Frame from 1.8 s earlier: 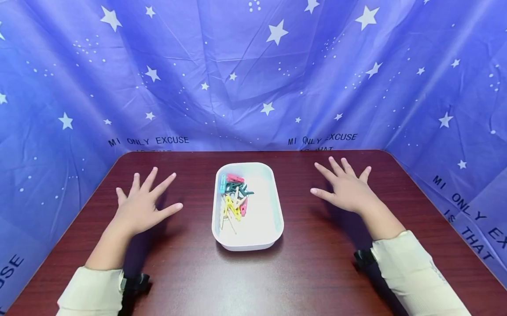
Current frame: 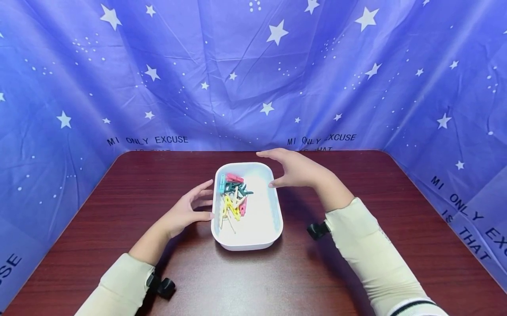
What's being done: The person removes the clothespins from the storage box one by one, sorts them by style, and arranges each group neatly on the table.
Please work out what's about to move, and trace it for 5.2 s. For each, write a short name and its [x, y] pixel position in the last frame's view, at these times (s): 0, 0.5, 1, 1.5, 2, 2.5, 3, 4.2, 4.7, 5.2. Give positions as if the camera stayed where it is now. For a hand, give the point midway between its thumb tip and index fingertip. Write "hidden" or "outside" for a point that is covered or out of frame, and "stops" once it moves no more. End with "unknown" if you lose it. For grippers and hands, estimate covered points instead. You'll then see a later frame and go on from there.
cream clothespin: [236, 198] [236, 198] [236, 198] [236, 198] [236, 198] [234, 198] [233, 185] [252, 165] [266, 165] [276, 167]
right hand: [267, 171] [252, 175] [241, 181] [240, 188] [242, 200] [238, 199] [237, 187] [257, 168] [271, 168] [282, 168]

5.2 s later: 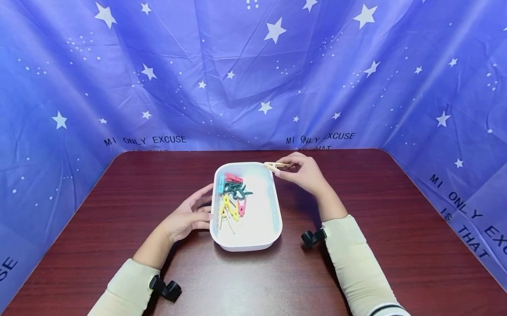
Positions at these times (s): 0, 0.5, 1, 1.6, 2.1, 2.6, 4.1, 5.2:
cream clothespin: [275, 167] [285, 169] [294, 173] [296, 179] stops
right hand: [281, 168] [290, 171] [299, 174] [302, 179] [303, 178] [305, 183] [296, 162] [245, 169]

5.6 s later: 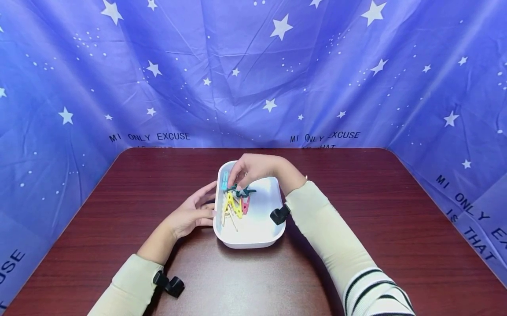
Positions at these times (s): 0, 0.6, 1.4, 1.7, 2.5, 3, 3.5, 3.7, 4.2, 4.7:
cream clothespin: [229, 216] [229, 216] [229, 216] [231, 219] [231, 226] [234, 215] [239, 197] [243, 193] [252, 185] [261, 183]
right hand: [237, 189] [235, 204] [233, 208] [234, 214] [235, 219] [237, 207] [248, 194] [251, 189] [262, 184] [273, 185]

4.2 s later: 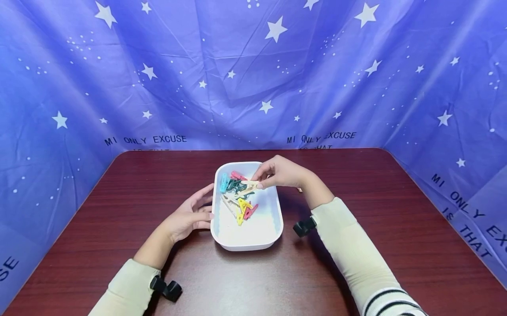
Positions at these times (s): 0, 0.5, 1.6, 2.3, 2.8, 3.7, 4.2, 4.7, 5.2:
cream clothespin: [249, 187] [258, 185] [291, 176] [306, 173] [313, 177] [317, 182] stops
right hand: [259, 186] [269, 186] [298, 181] [312, 173] [318, 176] [324, 180] [324, 180] [317, 173] [306, 173]

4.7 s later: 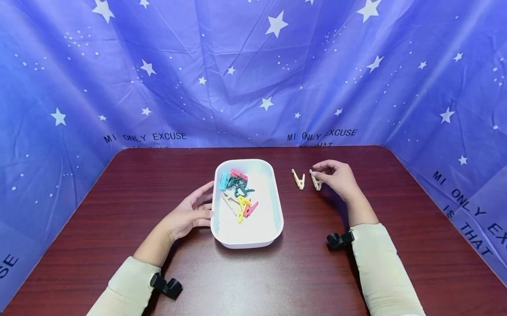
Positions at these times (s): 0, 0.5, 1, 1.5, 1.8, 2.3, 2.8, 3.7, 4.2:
right hand: [317, 171] [306, 171] [298, 173] [282, 173] [269, 170] [250, 170] [237, 180] [230, 194] [233, 203]

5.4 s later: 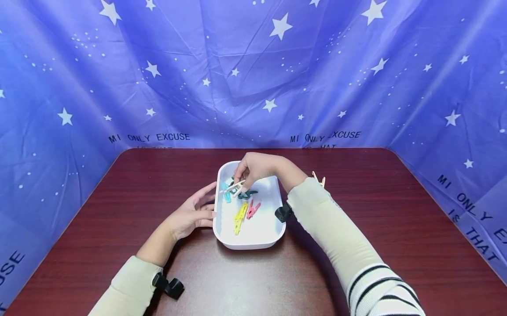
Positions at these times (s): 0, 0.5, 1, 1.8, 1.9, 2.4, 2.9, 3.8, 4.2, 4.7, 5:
white clothespin: [234, 189] [244, 180] [259, 180] [285, 172] [288, 170] [307, 167] [320, 170] [336, 181] [336, 183] stops
right hand: [242, 189] [252, 181] [266, 182] [288, 178] [292, 177] [311, 165] [324, 174] [342, 186] [342, 185] [343, 185] [337, 176]

